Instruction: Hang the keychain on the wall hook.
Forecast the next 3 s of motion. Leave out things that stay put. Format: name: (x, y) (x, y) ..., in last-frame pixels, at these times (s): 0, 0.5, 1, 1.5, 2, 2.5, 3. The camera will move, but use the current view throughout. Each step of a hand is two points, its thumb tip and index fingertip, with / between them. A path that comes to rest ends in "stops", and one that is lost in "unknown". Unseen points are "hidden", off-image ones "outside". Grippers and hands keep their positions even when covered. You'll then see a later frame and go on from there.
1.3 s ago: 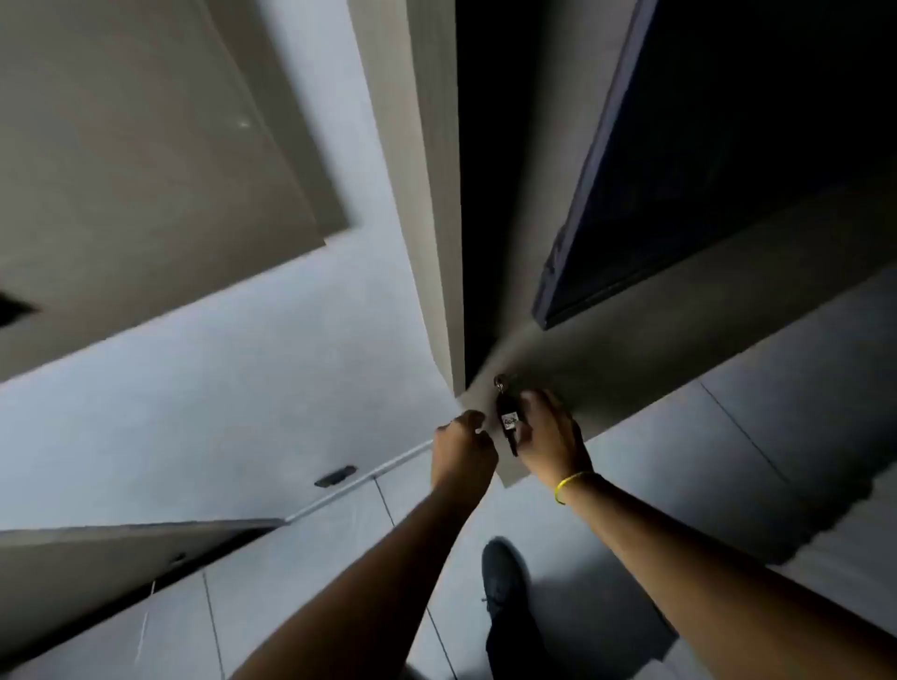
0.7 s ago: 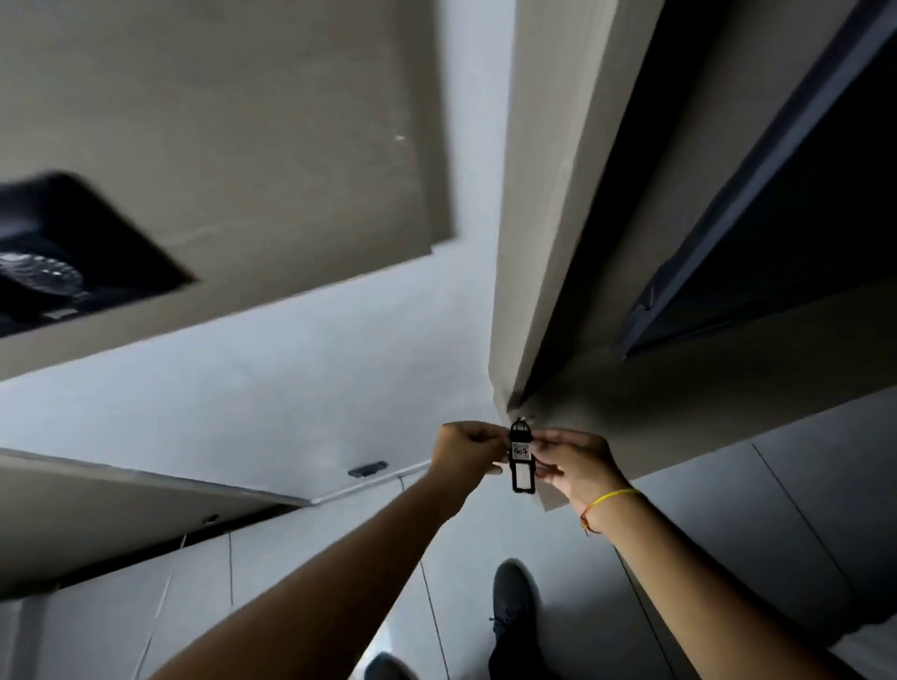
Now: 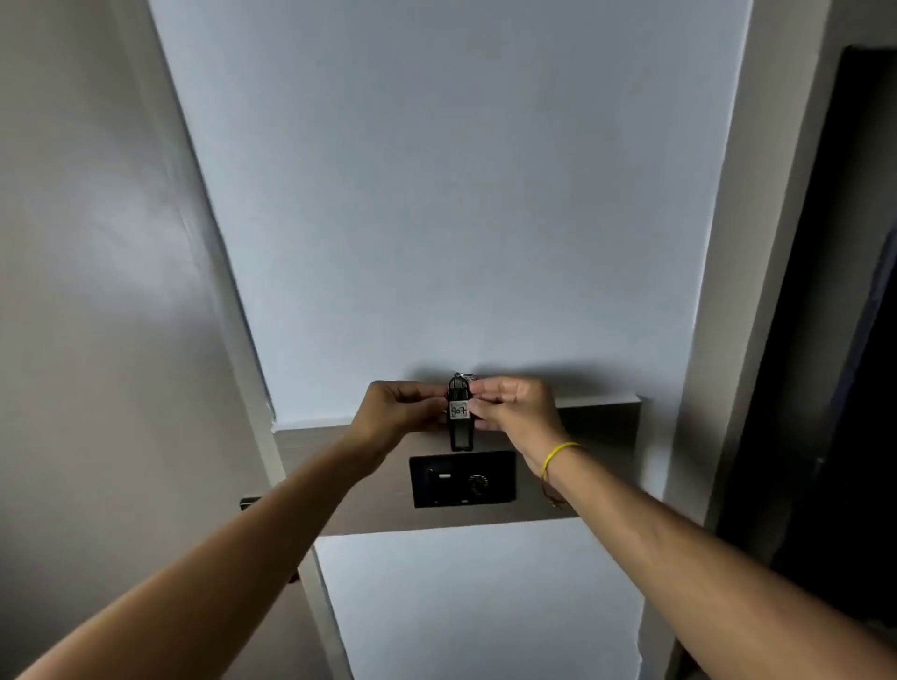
keychain with dark labeled tag: (460, 411) (436, 411) (446, 407) (443, 404) (440, 406) (440, 426) (444, 448)
left hand: (442, 408)/(452, 397) (424, 407)/(431, 398) (429, 404)/(434, 397) (427, 399)/(433, 392) (423, 401)/(429, 396) (422, 424)/(426, 421) (431, 452)/(434, 447)
right hand: (471, 409)/(469, 395) (448, 422)/(432, 410) (454, 401)/(452, 395) (453, 403)/(454, 392) (454, 404)/(455, 393) (454, 426)/(447, 414) (462, 455)/(455, 445)

